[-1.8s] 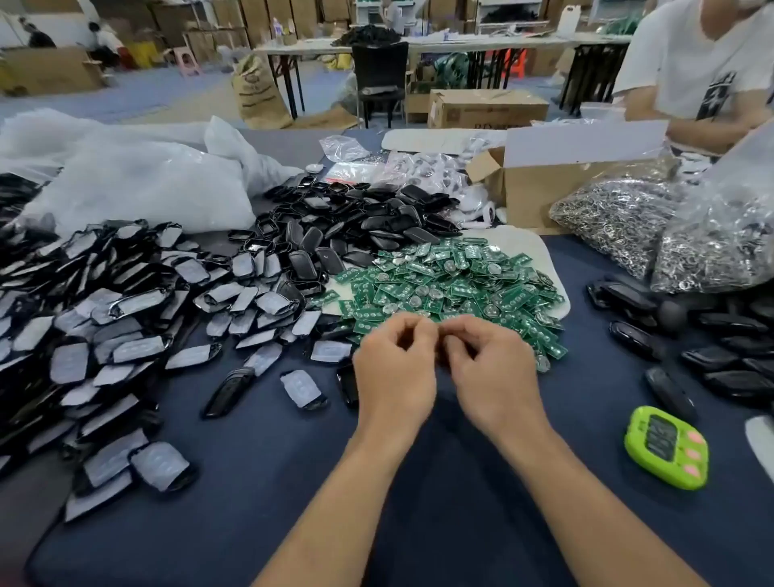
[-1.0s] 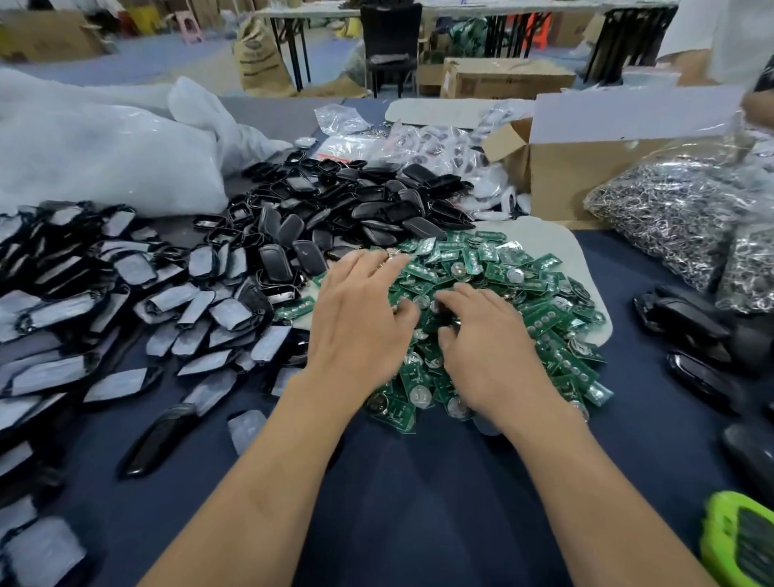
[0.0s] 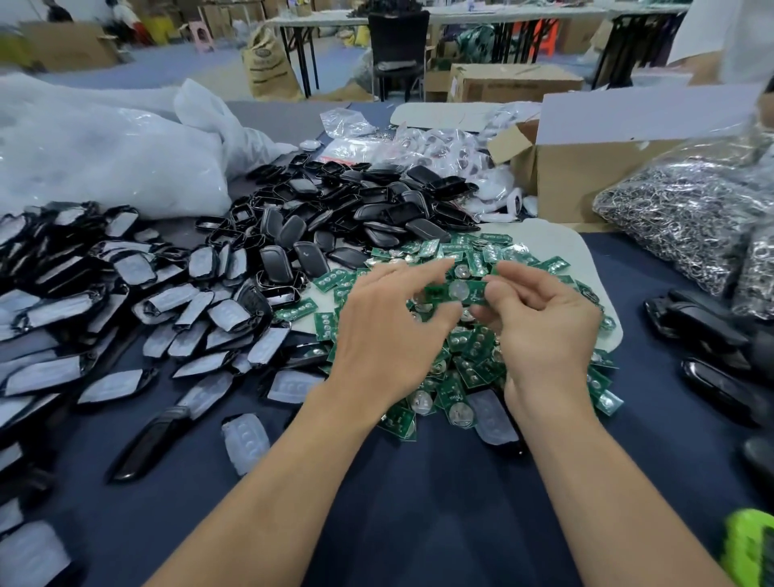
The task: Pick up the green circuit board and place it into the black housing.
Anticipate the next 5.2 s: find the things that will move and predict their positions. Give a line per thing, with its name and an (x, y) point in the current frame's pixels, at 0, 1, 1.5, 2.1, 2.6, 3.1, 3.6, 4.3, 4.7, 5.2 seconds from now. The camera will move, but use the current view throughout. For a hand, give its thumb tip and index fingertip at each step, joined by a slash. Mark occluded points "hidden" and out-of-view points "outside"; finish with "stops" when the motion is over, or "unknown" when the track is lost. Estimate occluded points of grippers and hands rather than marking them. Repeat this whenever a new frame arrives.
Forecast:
green circuit board: (457, 290) (453, 302) (453, 297) (477, 285) (463, 293) (472, 290) (454, 306) (465, 295) (459, 305) (442, 294)
black key fob housing: hidden (387, 208) (383, 207) (436, 289) (443, 283) (439, 301) (442, 301) (461, 311) (454, 315) (425, 281)
left hand: (453, 300)/(450, 257) (354, 239)/(401, 220) (374, 203)/(383, 206) (432, 301)/(425, 281) (442, 296)/(460, 292) (432, 303)/(441, 273) (432, 300)/(455, 281) (465, 311)/(462, 289) (459, 302)/(465, 289) (430, 294)/(430, 279)
right hand: (487, 285)/(493, 270) (464, 314)/(455, 300) (461, 307)/(453, 296) (486, 282)/(478, 283) (466, 295)/(469, 267) (482, 281)/(480, 279) (465, 300)/(464, 284) (463, 289)/(481, 279) (455, 299)/(470, 299) (435, 312)/(448, 291)

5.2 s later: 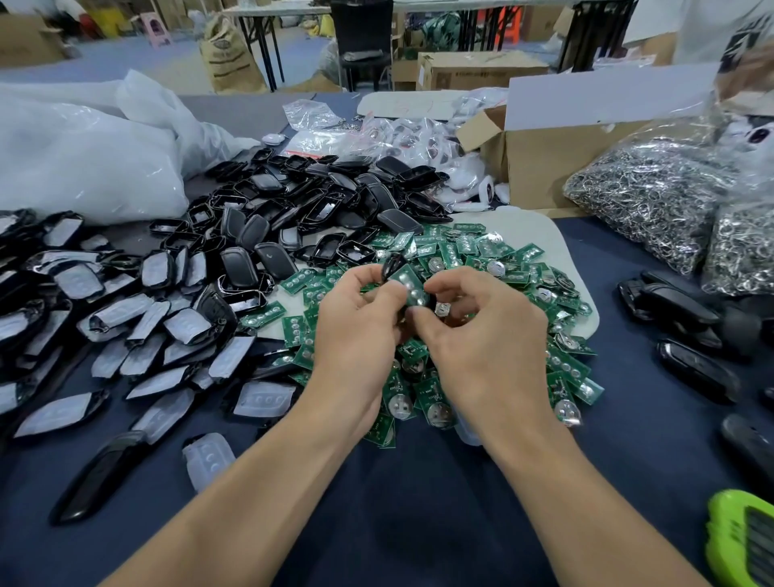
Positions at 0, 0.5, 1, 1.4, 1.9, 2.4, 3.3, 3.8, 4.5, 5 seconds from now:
green circuit board: (414, 289) (422, 287) (426, 295) (425, 292) (438, 294) (430, 298) (426, 301) (428, 301) (416, 290) (428, 277)
black key fob housing: (395, 276) (403, 279) (417, 294) (407, 286) (406, 292) (412, 294) (417, 295) (421, 295) (414, 302) (420, 284)
left hand: (401, 290)/(400, 274) (413, 300)/(430, 263) (419, 323)/(434, 270) (420, 310)/(416, 266) (407, 312)/(418, 276) (416, 315)/(434, 278) (418, 301)/(421, 290) (426, 302)/(424, 293) (411, 289)/(408, 266) (417, 308)/(426, 263)
right hand: (406, 309)/(419, 286) (435, 302)/(426, 266) (433, 296)/(429, 291) (427, 298)/(436, 300) (445, 290)/(435, 272) (433, 289)/(446, 287) (432, 297)/(435, 291) (438, 290)/(437, 290) (416, 298)/(428, 301) (418, 290)/(434, 275)

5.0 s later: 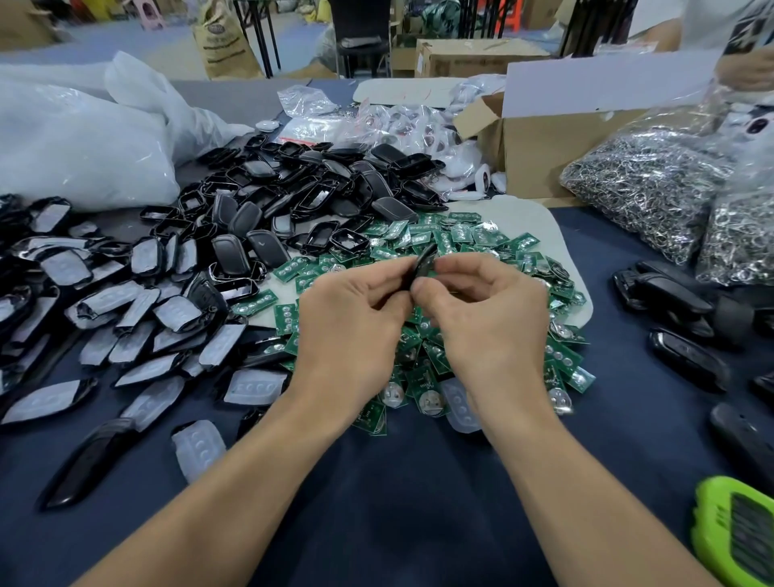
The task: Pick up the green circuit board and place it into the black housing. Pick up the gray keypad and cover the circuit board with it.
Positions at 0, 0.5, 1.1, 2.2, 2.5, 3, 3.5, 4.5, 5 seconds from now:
green circuit board: (424, 265) (445, 275) (429, 294) (425, 297) (423, 291) (405, 278) (263, 230) (358, 264) (394, 281)
black key fob housing: (416, 272) (414, 280) (419, 292) (419, 302) (420, 299) (401, 285) (264, 235) (356, 269) (391, 286)
black key fob button cover: (250, 391) (250, 391) (250, 391) (250, 391) (250, 391) (250, 391) (250, 391) (419, 274) (440, 271)
left hand: (412, 297)/(422, 251) (402, 298)/(416, 279) (406, 312)/(428, 283) (422, 319)/(435, 297) (418, 317)/(429, 290) (401, 296)/(408, 274) (270, 240)/(254, 233) (358, 272)/(347, 258) (391, 293)/(385, 276)
right hand: (413, 278)/(431, 263) (449, 271)/(461, 258) (437, 283)/(439, 278) (425, 286)/(431, 283) (422, 283)/(431, 259) (413, 287)/(413, 281) (258, 371)/(247, 375) (423, 286)/(425, 292) (440, 285)/(451, 277)

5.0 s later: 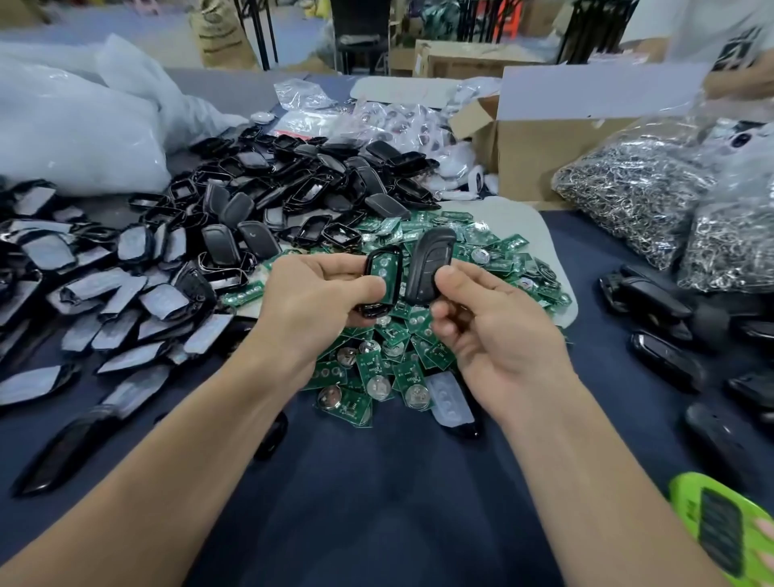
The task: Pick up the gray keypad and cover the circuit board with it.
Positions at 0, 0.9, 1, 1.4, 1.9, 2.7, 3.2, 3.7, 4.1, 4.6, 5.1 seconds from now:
green circuit board: (383, 276) (387, 277) (382, 288) (382, 285) (360, 266) (357, 268) (375, 304) hidden hidden hidden hidden
black key fob housing: (381, 281) (383, 281) (380, 293) (379, 289) (357, 270) (355, 271) (375, 306) hidden hidden hidden hidden
gray rubber keypad: hidden (439, 304) (442, 310) (420, 310) (396, 323) (409, 326) (436, 309) (423, 292) (419, 298) (414, 301) (400, 299)
black key fob button cover: (429, 266) hidden hidden hidden hidden hidden (442, 317) (425, 300) (420, 301) (416, 304) (402, 301)
left hand: (381, 287)/(375, 271) (383, 289)/(380, 271) (384, 297)/(376, 276) (383, 295)/(376, 276) (359, 275)/(349, 259) (357, 278)/(352, 261) (370, 300)/(373, 270) (401, 294)/(400, 283) (400, 288)/(410, 287) (403, 282)/(399, 278) (399, 276)/(399, 275)
right hand: (429, 280)/(440, 273) (432, 297)/(443, 282) (441, 303)/(445, 291) (417, 307)/(418, 289) (400, 309)/(391, 290) (423, 323)/(415, 331) (419, 313)/(433, 280) (408, 298)/(423, 273) (402, 308)/(413, 281) (396, 307)/(409, 290) (401, 306)/(404, 294)

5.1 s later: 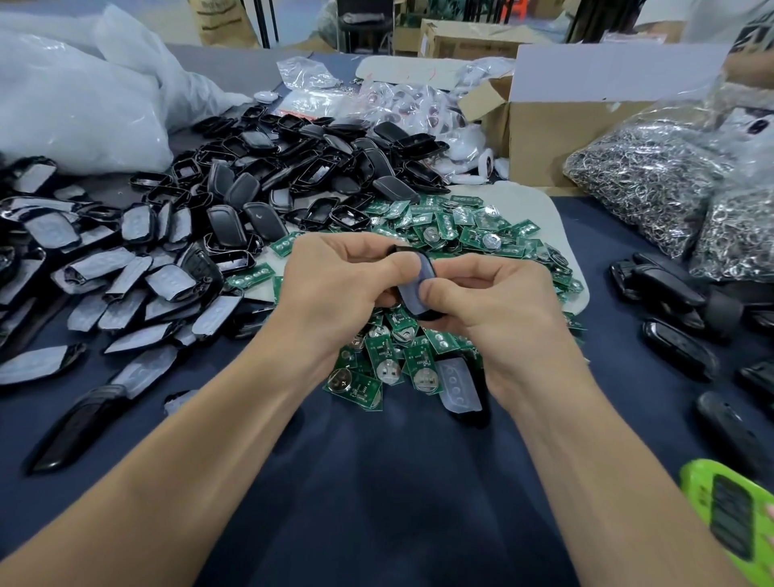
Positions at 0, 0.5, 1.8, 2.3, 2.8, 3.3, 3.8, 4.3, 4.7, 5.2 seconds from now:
green circuit board: hidden hidden hidden hidden (383, 276) (387, 263) (395, 264) (395, 254) (401, 258) hidden
black key fob housing: hidden hidden hidden hidden (382, 276) (385, 266) (393, 268) (392, 257) (397, 261) (421, 264)
gray rubber keypad: (415, 283) (411, 275) (420, 262) (449, 244) hidden hidden hidden (438, 256) (429, 262) hidden
black key fob button cover: (416, 286) (411, 278) (421, 268) (447, 249) (460, 249) (464, 250) (456, 254) (436, 261) stops
left hand: (414, 260)/(414, 258) (409, 258)/(412, 256) (402, 249)/(418, 222) (382, 269)/(374, 274) (387, 281)/(377, 272) (387, 258)/(377, 256) (391, 262)/(390, 258) (391, 259)/(392, 249) (395, 265)/(397, 252) (404, 277)/(419, 252)
right hand: (415, 290)/(419, 278) (418, 292)/(419, 285) (427, 268)/(391, 258) (455, 248)/(418, 217) (473, 239)/(438, 238) (472, 238)/(438, 256) (462, 243)/(450, 256) (430, 272)/(423, 251) (414, 282)/(409, 259) (413, 280)/(417, 262)

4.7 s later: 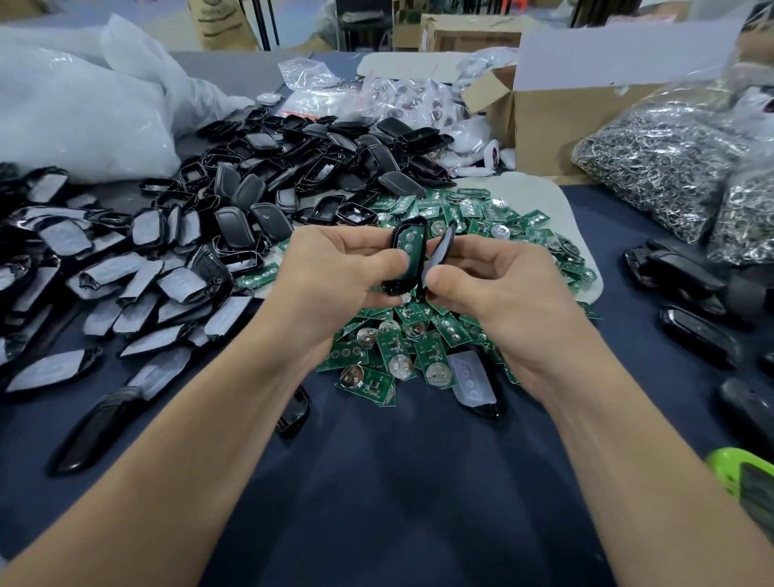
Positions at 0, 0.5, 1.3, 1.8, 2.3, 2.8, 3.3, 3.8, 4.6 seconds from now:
black key fob housing: (405, 255) (430, 258) (443, 251) (431, 264) (431, 259) (421, 268) (422, 265) (419, 264) (430, 286)
black key fob button cover: (439, 257) (440, 254) (452, 248) (441, 266) (441, 259) (429, 268) (431, 265) (428, 264) (433, 282)
left hand: (404, 259)/(405, 246) (413, 271)/(427, 245) (414, 281)/(437, 240) (426, 255)/(436, 221) (434, 268)/(439, 224) (421, 276)/(424, 234) (427, 291)/(425, 235) (426, 286)/(419, 233) (411, 263)/(424, 247)
right hand: (423, 276)/(417, 252) (422, 274)/(426, 255) (429, 269)/(431, 254) (429, 281)/(423, 226) (429, 281)/(436, 224) (421, 302)/(418, 245) (414, 298)/(410, 249) (414, 294)/(411, 241) (423, 275)/(421, 262)

